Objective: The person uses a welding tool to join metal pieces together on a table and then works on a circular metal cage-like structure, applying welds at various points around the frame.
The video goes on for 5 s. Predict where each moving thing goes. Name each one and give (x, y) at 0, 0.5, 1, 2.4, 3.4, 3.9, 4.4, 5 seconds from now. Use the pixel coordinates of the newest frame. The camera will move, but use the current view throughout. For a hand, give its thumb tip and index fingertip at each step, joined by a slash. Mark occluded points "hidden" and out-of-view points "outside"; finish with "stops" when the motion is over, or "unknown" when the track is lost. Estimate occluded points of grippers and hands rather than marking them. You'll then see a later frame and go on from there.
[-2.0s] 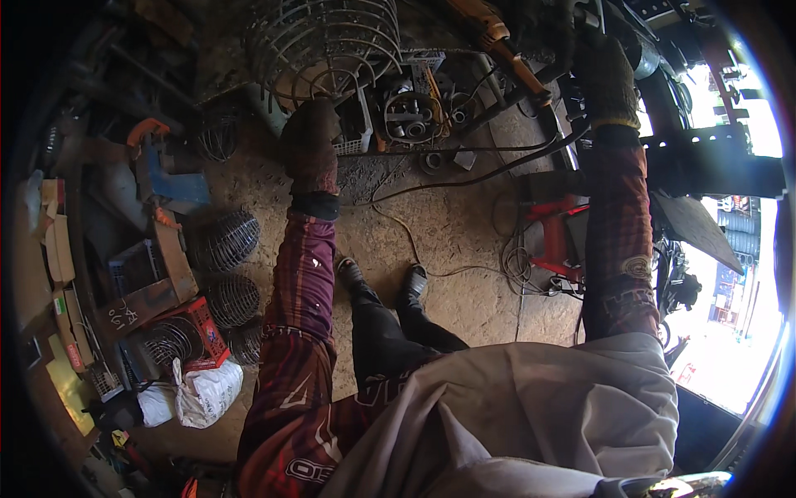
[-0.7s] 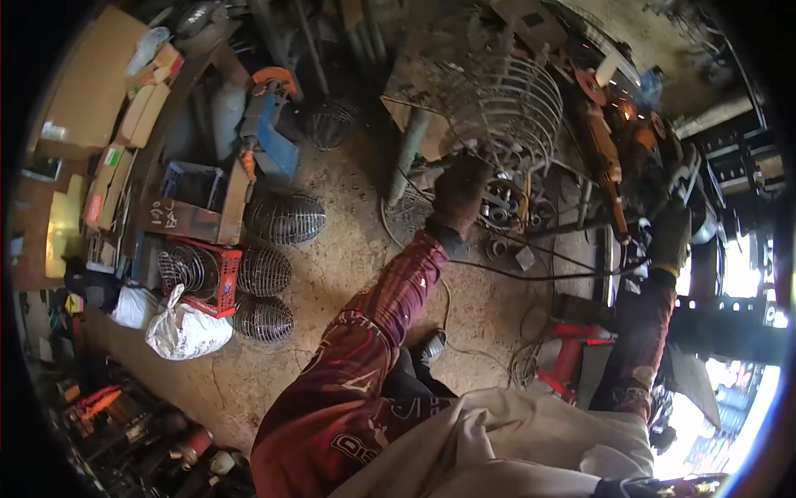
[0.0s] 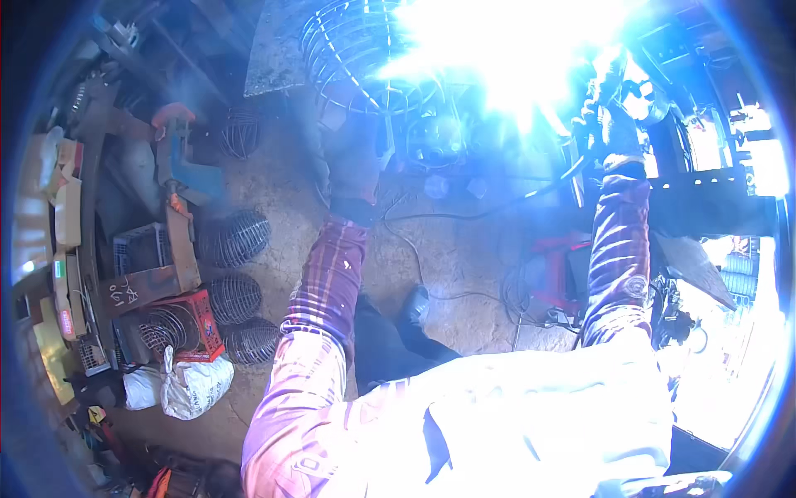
round metal wire cage: (367, 52) (372, 54) (369, 55) (368, 74) (370, 92) stops
welding electrode holder with cable: (603, 85) (594, 63) (585, 62) (582, 185) (558, 175) stops
right hand: (579, 110)/(582, 94) (580, 102)/(588, 93) (574, 89)/(583, 83) (552, 200)/(579, 163) (520, 198)/(564, 145) (527, 189)/(563, 141) (526, 182)/(545, 145) (530, 195)/(528, 181)

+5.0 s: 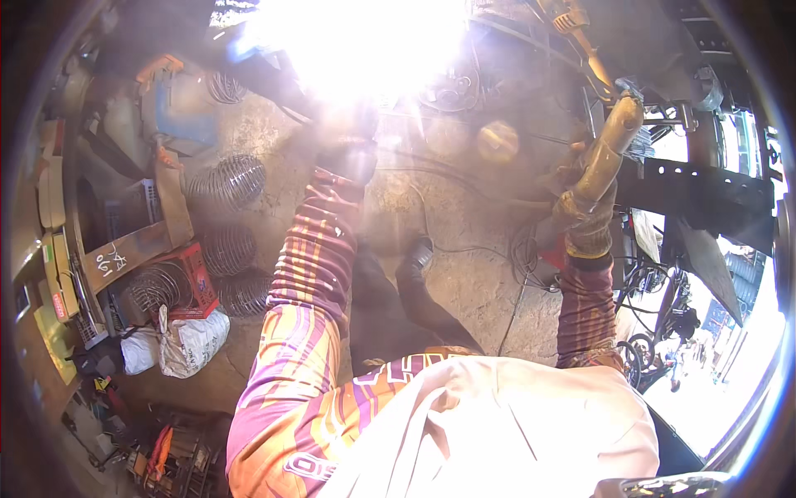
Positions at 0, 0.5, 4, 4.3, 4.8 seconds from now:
welding electrode holder with cable: (609, 147) (626, 158) (609, 137) (606, 138) (604, 133)
left hand: (363, 64)/(368, 53) (366, 62)/(367, 53) (372, 60)/(354, 65) (373, 58)/(354, 64) (372, 58)/(358, 59)
right hand: (574, 165)/(572, 147) (583, 168)/(585, 142) (577, 157)/(575, 128) (551, 167)/(566, 136) (551, 164)/(564, 147)

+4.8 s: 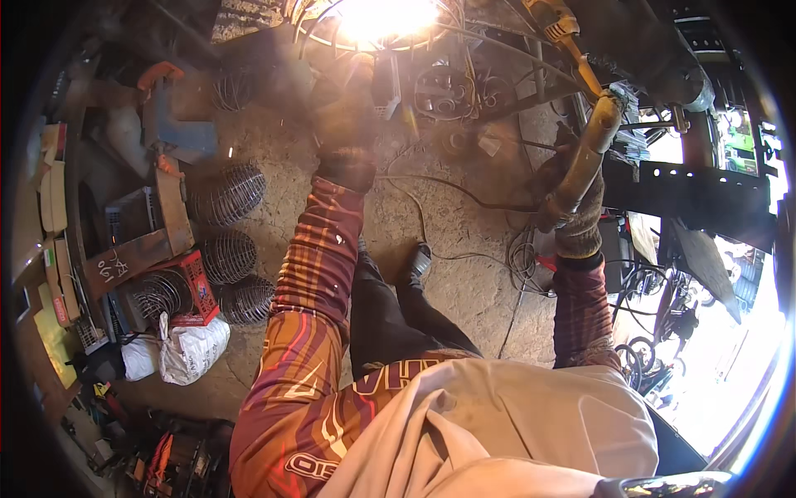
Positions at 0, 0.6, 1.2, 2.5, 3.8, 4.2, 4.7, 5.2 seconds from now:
round metal wire cage: (377, 17) (366, 10) outside hidden (346, 41) stops
welding electrode holder with cable: (595, 143) (683, 231) (714, 213) (644, 115) (652, 117) stops
left hand: (364, 72)/(351, 73) (356, 71)/(351, 64) (346, 77)/(354, 74) (341, 123)/(332, 120) (364, 70)/(357, 67) (346, 70)/(348, 66) (353, 79)/(355, 59) (330, 69)/(356, 58)
right hand: (542, 176)/(556, 157) (635, 199)/(666, 194) (717, 206)/(716, 203) (678, 100)/(682, 108) (367, 89)/(373, 59) (373, 86)/(380, 57) (379, 86)/(374, 57) (377, 83)/(373, 61)

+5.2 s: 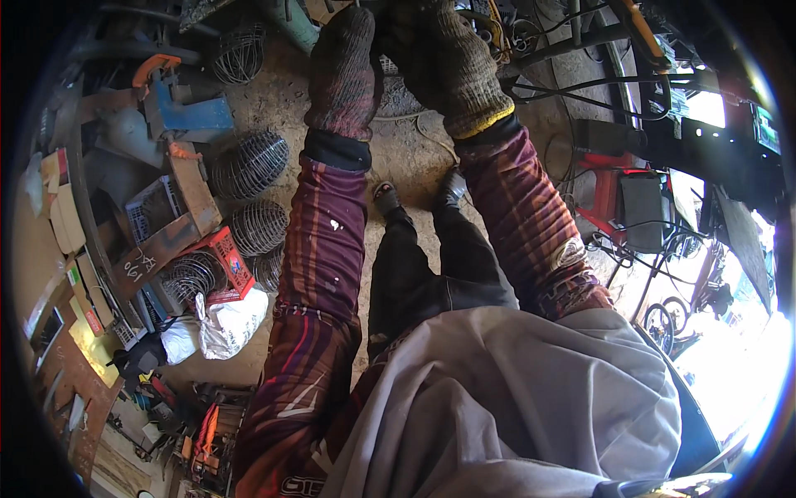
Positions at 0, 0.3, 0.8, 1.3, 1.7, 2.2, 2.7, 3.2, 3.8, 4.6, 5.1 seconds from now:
left hand: (336, 24)/(366, 8) (347, 25)/(372, 8) (367, 16)/(372, 10) (348, 23)/(366, 18) (350, 10)/outside (350, 61)/(386, 50) (323, 266)/(318, 255) (340, 226)/(340, 220) (342, 264)/(339, 249) (319, 233)/(322, 222) (271, 209)/(271, 202)
right hand: (395, 33)/(387, 8) (410, 56)/(425, 0) (422, 7)/(407, 7) (479, 79)/(454, 87) (517, 190)/(504, 196) (524, 184)/(514, 192) (506, 237)/(512, 235) (502, 189)/(499, 190) (509, 248)/(512, 242) (500, 221)/(503, 218) (464, 168)/(461, 174)

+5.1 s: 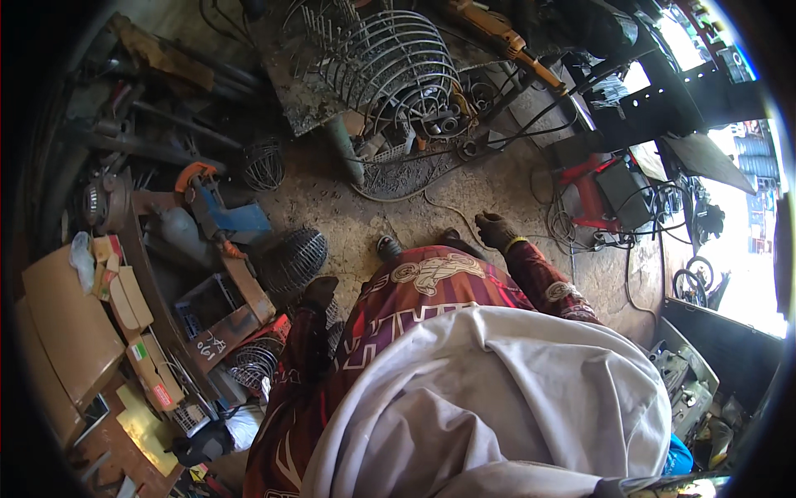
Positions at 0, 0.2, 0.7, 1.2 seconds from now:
left hand: (336, 283)/(333, 279) (340, 283)/(337, 280) (324, 268)/(325, 271) (367, 256)/(364, 259)
right hand: (476, 213)/(475, 218) (488, 229)/(488, 237) (477, 217)/(476, 224) (501, 198)/(502, 206)

